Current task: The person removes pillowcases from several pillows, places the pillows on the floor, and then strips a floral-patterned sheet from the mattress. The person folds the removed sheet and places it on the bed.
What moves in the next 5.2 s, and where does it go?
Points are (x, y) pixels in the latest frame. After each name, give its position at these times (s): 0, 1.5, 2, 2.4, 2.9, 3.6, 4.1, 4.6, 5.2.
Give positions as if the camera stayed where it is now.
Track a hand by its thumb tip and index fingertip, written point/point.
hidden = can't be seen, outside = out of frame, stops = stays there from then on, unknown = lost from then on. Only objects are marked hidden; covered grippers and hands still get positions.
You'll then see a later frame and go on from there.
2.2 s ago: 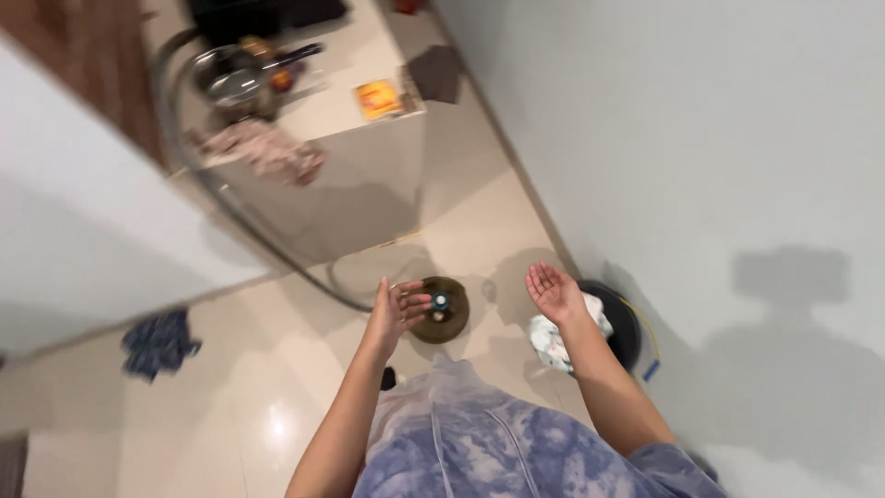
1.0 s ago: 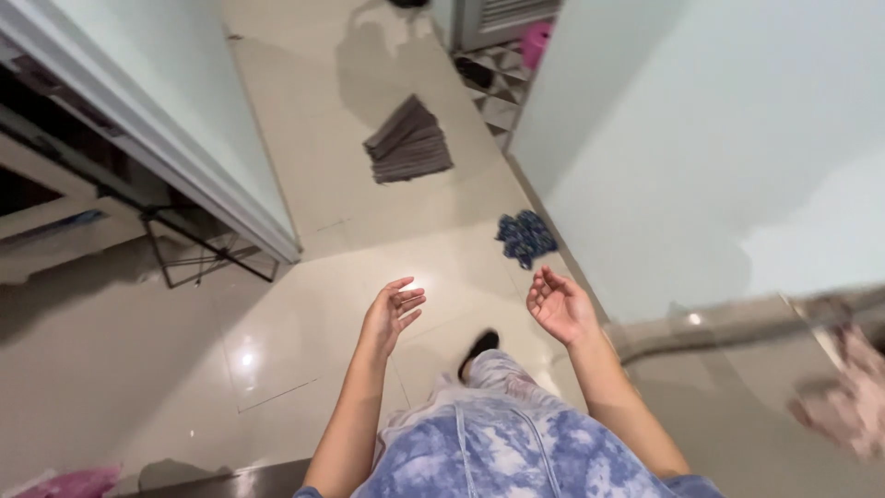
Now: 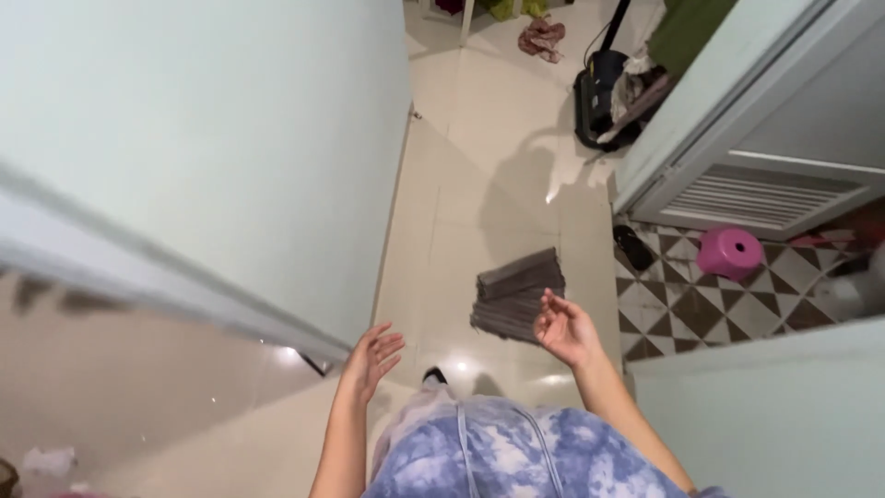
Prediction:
left hand: (372, 333)/(389, 327) outside outside outside outside outside outside outside outside
right hand: (558, 299)/(550, 292) outside outside outside outside outside outside outside outside

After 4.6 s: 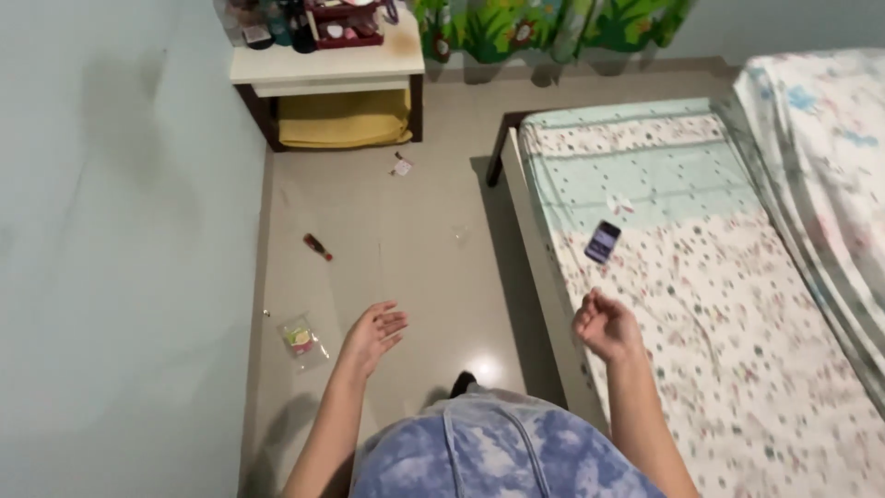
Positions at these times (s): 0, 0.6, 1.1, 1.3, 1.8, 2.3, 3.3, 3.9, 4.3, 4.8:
white fitted sheet with pink and blue flowers: (823, 180) (823, 180) (823, 180) (823, 180) (823, 180) (823, 180) (823, 180) (823, 180) (831, 178) (829, 151)
white quilted mattress with dark green trim: (823, 180) (823, 180) (823, 180) (823, 180) (823, 180) (823, 180) (823, 180) outside outside (869, 105)
left hand: (382, 307)/(396, 305) (317, 150)/(330, 152) (406, 16)/(417, 23) outside/(444, 4) outside outside outside (832, 39)/(819, 54) (847, 54)/(822, 65) (849, 59)/(816, 72)
right hand: (602, 298)/(596, 293) (515, 107)/(513, 101) (533, 63)/(533, 57) (559, 44)/(559, 37) (606, 4)/outside outside (766, 27)/(769, 25) (774, 73)/(769, 82) (782, 78)/(783, 87) (774, 90)/(776, 98)

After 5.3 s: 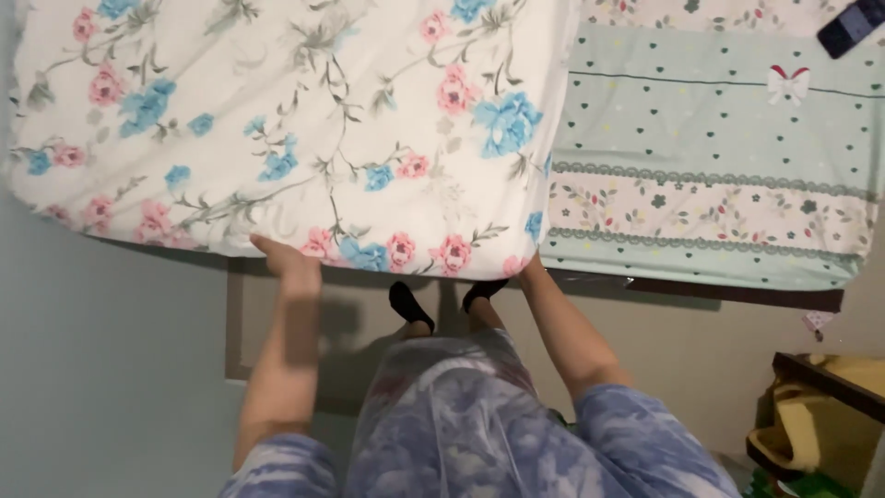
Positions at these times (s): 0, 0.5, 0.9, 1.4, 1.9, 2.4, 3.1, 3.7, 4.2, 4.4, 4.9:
white fitted sheet with pink and blue flowers: (297, 131) (333, 120) (316, 95) (316, 95) (316, 95) (316, 95) (287, 46) (281, 77) (261, 80) (256, 96) (281, 98)
white quilted mattress with dark green trim: (297, 131) (336, 119) (322, 85) stops
left hand: (253, 235)/(284, 222) (328, 249)/(342, 246) (364, 265)/(377, 270) (300, 291)/(316, 293) (109, 331)/(123, 325) (98, 261)/(110, 251) (114, 199)/(113, 195) (61, 203)/(67, 200) outside outside (17, 151)/(51, 156)
right hand: (503, 205)/(487, 201) (579, 243)/(559, 242) (577, 265)/(573, 259) (434, 283)/(433, 267) (295, 291)/(291, 283) (151, 236)/(162, 232) (148, 239)/(158, 237) (146, 246)/(145, 247) (130, 225)/(136, 233) (90, 246)/(124, 244) (118, 234)/(141, 229)

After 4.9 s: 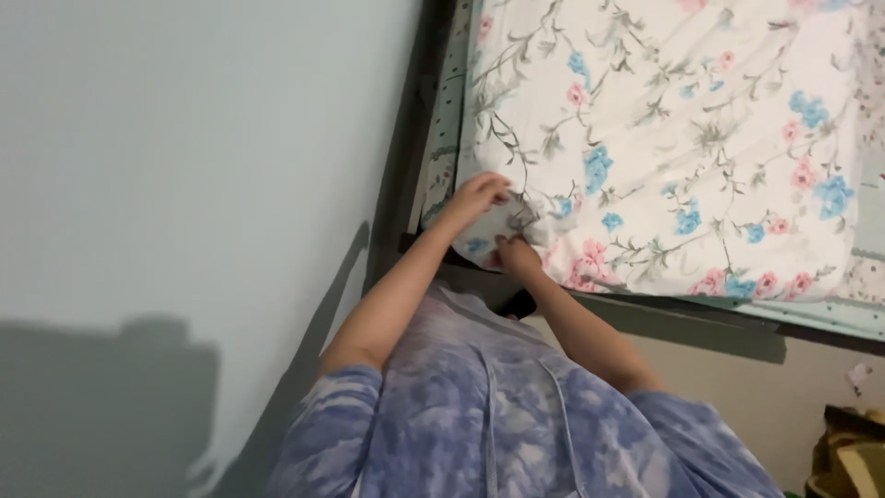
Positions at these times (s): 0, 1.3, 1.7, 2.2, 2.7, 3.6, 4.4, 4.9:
white fitted sheet with pink and blue flowers: (664, 149) (661, 105) (668, 75) (719, 72) (728, 55) (769, 136) (858, 115) outside
left hand: (498, 182)/(507, 186) (591, 260)/(587, 254) (682, 274)/(661, 272) (770, 306)/(764, 307) (778, 264)/(760, 275) (829, 325)/(821, 311) (824, 279)/(811, 282) (759, 295)/(756, 294)
right hand: (490, 252)/(496, 248) (658, 303)/(645, 298) (727, 336)/(714, 331) (787, 304)/(760, 285) (854, 316)/(834, 299) (819, 291)/(800, 289) outside outside

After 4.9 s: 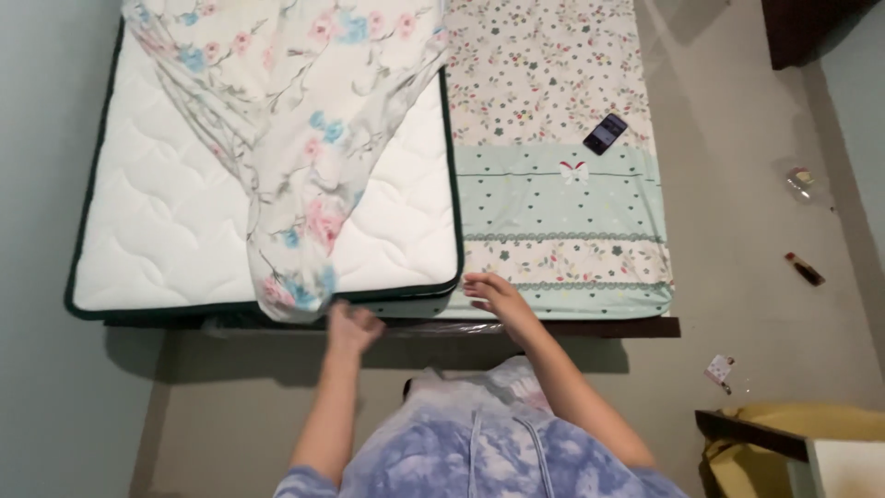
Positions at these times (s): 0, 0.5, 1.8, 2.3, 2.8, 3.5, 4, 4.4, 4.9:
left hand: (340, 298)/(350, 298) (533, 203)/(537, 201) (421, 124)/(396, 98) (423, 108)/(396, 97) (445, 51)/(417, 52) (425, 17)/(401, 22) outside outside outside
right hand: (477, 284)/(465, 279) (630, 240)/(617, 237) (522, 9)/(511, 14) outside outside outside outside outside outside

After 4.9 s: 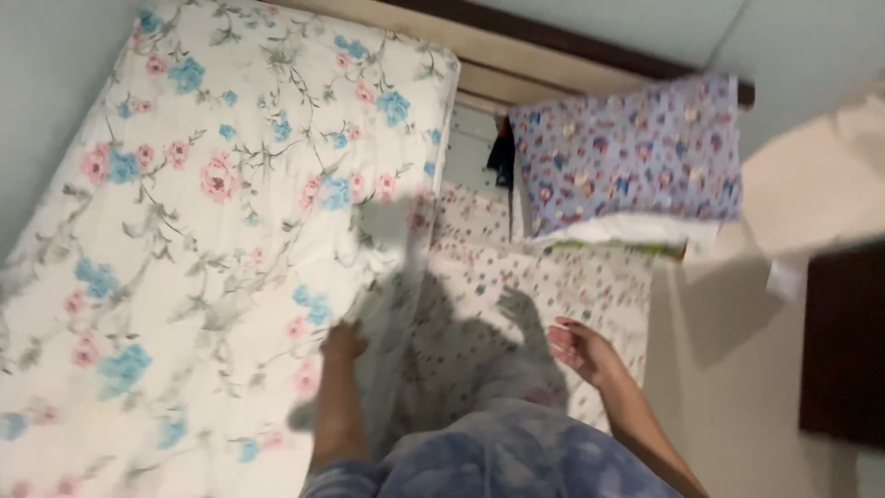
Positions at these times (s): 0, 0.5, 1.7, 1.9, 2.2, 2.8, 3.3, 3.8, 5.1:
white fitted sheet with pink and blue flowers: (221, 249) (221, 249) (221, 249) (221, 249) (221, 249) (274, 203) (280, 207) (274, 205) (235, 188)
white quilted mattress with dark green trim: (221, 249) (221, 249) (221, 249) (221, 249) (221, 249) (221, 249) (287, 186) (275, 178) outside
left hand: (368, 338)/(361, 314) (388, 323)/(355, 311) (401, 160)/(358, 138) (400, 161)/(358, 141) (400, 164)/(357, 145) (406, 170)/(361, 142) (401, 183)/(373, 172) (388, 176)/(368, 168) (316, 53)/(335, 61)
right hand: (570, 325)/(558, 319) (568, 226)/(558, 228) (449, 111)/(451, 120) (446, 96)/(452, 102) (441, 63)/(460, 65) (444, 51)/(453, 57) (448, 46)/(450, 59) (442, 40)/(448, 55) (341, 51)/(338, 54)

